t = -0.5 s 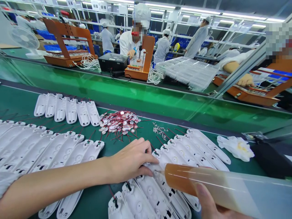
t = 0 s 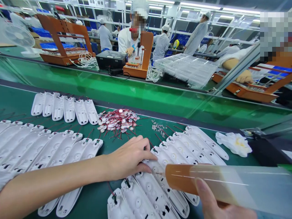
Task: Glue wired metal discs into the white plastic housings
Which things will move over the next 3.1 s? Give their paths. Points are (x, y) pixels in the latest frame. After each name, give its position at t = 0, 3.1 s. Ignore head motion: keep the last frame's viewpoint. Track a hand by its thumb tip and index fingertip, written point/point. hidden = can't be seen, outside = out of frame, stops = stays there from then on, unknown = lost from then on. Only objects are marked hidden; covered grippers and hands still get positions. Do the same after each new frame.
large syringe of amber glue: (228, 186) (229, 213)
left hand: (150, 171)/(157, 160) (143, 187)/(153, 174)
right hand: (193, 176)/(206, 171) (197, 193)/(208, 193)

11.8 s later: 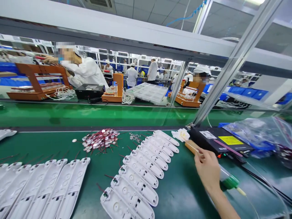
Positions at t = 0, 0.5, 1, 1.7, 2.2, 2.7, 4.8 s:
large syringe of amber glue: (209, 163) (208, 159) (194, 148) stops
wired metal disc: hidden hidden (114, 141) (115, 140) (121, 163) (136, 165) (134, 164)
wired metal disc: (74, 141) (74, 141) (74, 141) (74, 141) (74, 141) (79, 139) (150, 138)
right hand: (195, 150)/(196, 148) (199, 152)/(204, 153) (189, 145)/(196, 137) (128, 138)/(128, 129) unknown

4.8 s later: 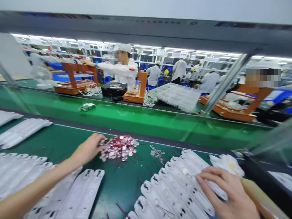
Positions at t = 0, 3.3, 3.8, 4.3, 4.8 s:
wired metal disc: (185, 172) hidden hidden (189, 183) (176, 185)

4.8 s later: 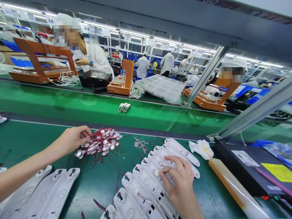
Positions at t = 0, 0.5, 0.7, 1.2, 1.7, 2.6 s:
wired metal disc: (156, 173) (156, 172) (155, 172) (132, 196) stops
wired metal disc: (89, 138) (89, 131) (98, 134) (125, 180) (168, 171) (154, 172)
left hand: (91, 136)/(90, 136) (91, 128)/(90, 131) (98, 136)/(99, 136) (125, 181)/(126, 181) (79, 144)/(77, 145) (77, 136)/(80, 135)
right hand: (164, 170)/(162, 174) (165, 170)/(162, 164) (166, 173)/(157, 173) unknown

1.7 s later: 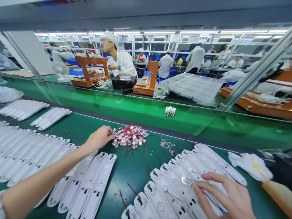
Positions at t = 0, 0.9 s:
wired metal disc: (202, 176) (184, 173)
left hand: (114, 135)/(112, 135) (116, 128)/(117, 128)
right hand: (193, 188)/(193, 185) (189, 186)/(175, 182)

